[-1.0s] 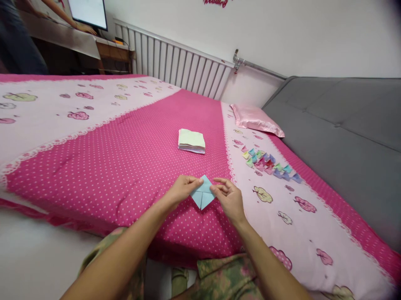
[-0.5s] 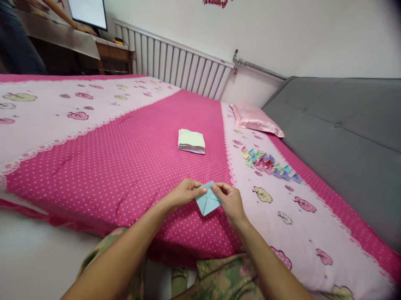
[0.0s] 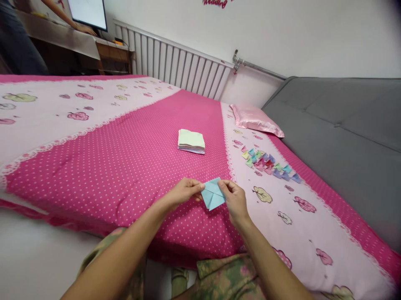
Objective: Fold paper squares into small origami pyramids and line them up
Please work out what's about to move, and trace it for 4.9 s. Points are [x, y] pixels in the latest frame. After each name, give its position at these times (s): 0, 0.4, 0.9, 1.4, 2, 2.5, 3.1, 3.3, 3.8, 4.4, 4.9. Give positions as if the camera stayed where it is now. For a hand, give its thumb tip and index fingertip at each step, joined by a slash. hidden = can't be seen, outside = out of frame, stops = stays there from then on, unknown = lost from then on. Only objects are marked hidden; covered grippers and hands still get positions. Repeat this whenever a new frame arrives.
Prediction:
light blue folded origami paper: [212, 194] [210, 197] [204, 194] [203, 189] [216, 184] [213, 182] [201, 182] stops
left hand: [208, 186]/[207, 196] [210, 190]/[211, 185] [208, 183]/[204, 185] [203, 178]/[201, 180] [206, 179]/[200, 180] [218, 192]/[217, 181] [200, 175]/[203, 178] [197, 175]/[201, 177] stops
right hand: [219, 181]/[217, 184] [217, 182]/[215, 185] [210, 187]/[210, 185] [214, 185]/[212, 186] [217, 185]/[219, 188] [214, 190]/[215, 186] [196, 201]/[204, 180] [202, 196]/[206, 180] [211, 192]/[208, 181] stops

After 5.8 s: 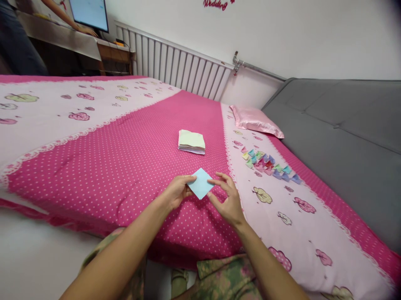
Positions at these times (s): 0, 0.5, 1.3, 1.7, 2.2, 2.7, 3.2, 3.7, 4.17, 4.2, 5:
light blue folded origami paper: [200, 183] [200, 183] [200, 182] [201, 184] [204, 188] [206, 188] [209, 190] [209, 190] [207, 191] [207, 190] [206, 193]
left hand: [196, 178]/[200, 178] [196, 178]/[200, 178] [195, 178]/[200, 177] [198, 178]/[202, 178] [201, 181]/[206, 182] [202, 181]/[207, 183] [204, 182]/[211, 185] [211, 188]/[212, 192] [209, 184]/[211, 190] [209, 184]/[210, 190] [206, 179]/[210, 188]
right hand: [211, 193]/[209, 181] [210, 192]/[208, 181] [209, 190]/[210, 179] [212, 191]/[208, 181] [210, 192]/[205, 185] [210, 190]/[208, 186] [213, 186]/[214, 184] [213, 187]/[216, 188] [214, 186]/[220, 184] [214, 186]/[220, 184] [216, 187]/[208, 181]

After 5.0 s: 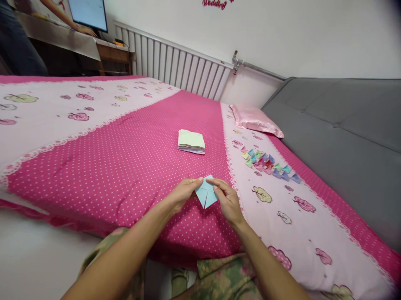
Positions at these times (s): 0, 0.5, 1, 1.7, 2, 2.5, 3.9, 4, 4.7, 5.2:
light blue folded origami paper: [206, 193] [206, 194] [202, 194] [200, 191] [199, 191] [201, 193] [201, 193] [202, 194] [212, 201] [207, 178]
left hand: [205, 179]/[209, 188] [207, 182]/[210, 189] [206, 184]/[206, 190] [202, 181]/[203, 185] [204, 184]/[205, 188] [207, 187]/[208, 190] [204, 178]/[200, 189] [205, 179]/[203, 189] [210, 194]/[206, 198] [202, 177]/[204, 181]
right hand: [216, 186]/[208, 180] [214, 187]/[209, 178] [214, 187]/[210, 178] [211, 191]/[207, 187] [211, 189]/[207, 188] [210, 189]/[213, 188] [220, 181]/[216, 180] [215, 183]/[213, 180] [211, 187]/[213, 194] [211, 187]/[211, 181]

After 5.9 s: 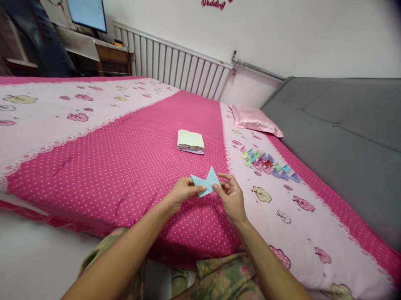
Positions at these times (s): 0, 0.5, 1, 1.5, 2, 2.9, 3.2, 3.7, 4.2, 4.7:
right hand: [215, 184]/[219, 175] [212, 186]/[212, 175] [212, 186]/[210, 178] [212, 186]/[209, 184] [213, 185]/[208, 185] [217, 183]/[213, 180] [216, 184]/[214, 178] [217, 183]/[214, 181] [218, 184]/[214, 182] [214, 186]/[210, 187]

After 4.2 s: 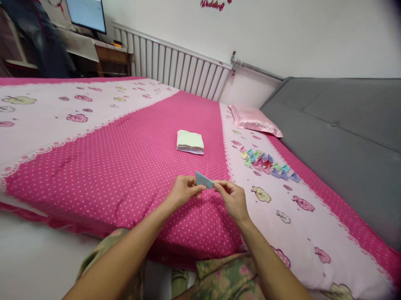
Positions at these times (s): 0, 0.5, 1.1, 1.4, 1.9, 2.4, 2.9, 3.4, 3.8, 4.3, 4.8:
light blue folded origami paper: [204, 181] [207, 185] [207, 186] [206, 187] [207, 187] [212, 192] [214, 194] [216, 192] [208, 191] [208, 184] [210, 184]
left hand: [207, 187]/[202, 191] [209, 191]/[203, 195] [207, 184]/[204, 189] [206, 184]/[204, 189] [205, 184]/[203, 190] [210, 190]/[209, 196] [212, 188]/[209, 185] [217, 200]/[213, 187] [208, 189]/[214, 182] [208, 186]/[210, 177] [213, 191]/[207, 174]
right hand: [217, 184]/[214, 183] [213, 187]/[210, 187] [213, 186]/[210, 183] [213, 187]/[209, 184] [213, 188]/[209, 184] [211, 192]/[208, 185] [210, 191]/[210, 184] [215, 189]/[212, 185] [214, 188]/[211, 179] stops

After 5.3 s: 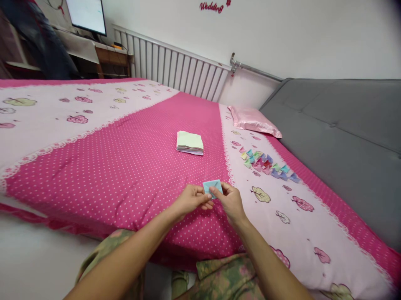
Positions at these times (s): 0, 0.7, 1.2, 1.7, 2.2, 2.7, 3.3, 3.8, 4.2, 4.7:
light blue folded origami paper: [212, 188] [213, 193] [213, 194] [212, 195] [210, 197] [202, 187] [203, 191] stops
left hand: [215, 196]/[213, 200] [217, 201]/[212, 204] [218, 204]/[213, 206] [218, 205]/[212, 207] [213, 194]/[208, 202] [209, 184]/[206, 195] [207, 185]/[207, 189] [202, 180]/[204, 186] [203, 181]/[203, 188] [204, 183]/[204, 191]
right hand: [211, 188]/[210, 187] [217, 184]/[218, 195] [217, 183]/[219, 196] [215, 184]/[218, 196] [213, 185]/[210, 194] [211, 186]/[209, 183] [211, 189]/[211, 192] [208, 195]/[206, 182] [205, 202]/[199, 190] [205, 197]/[200, 191]

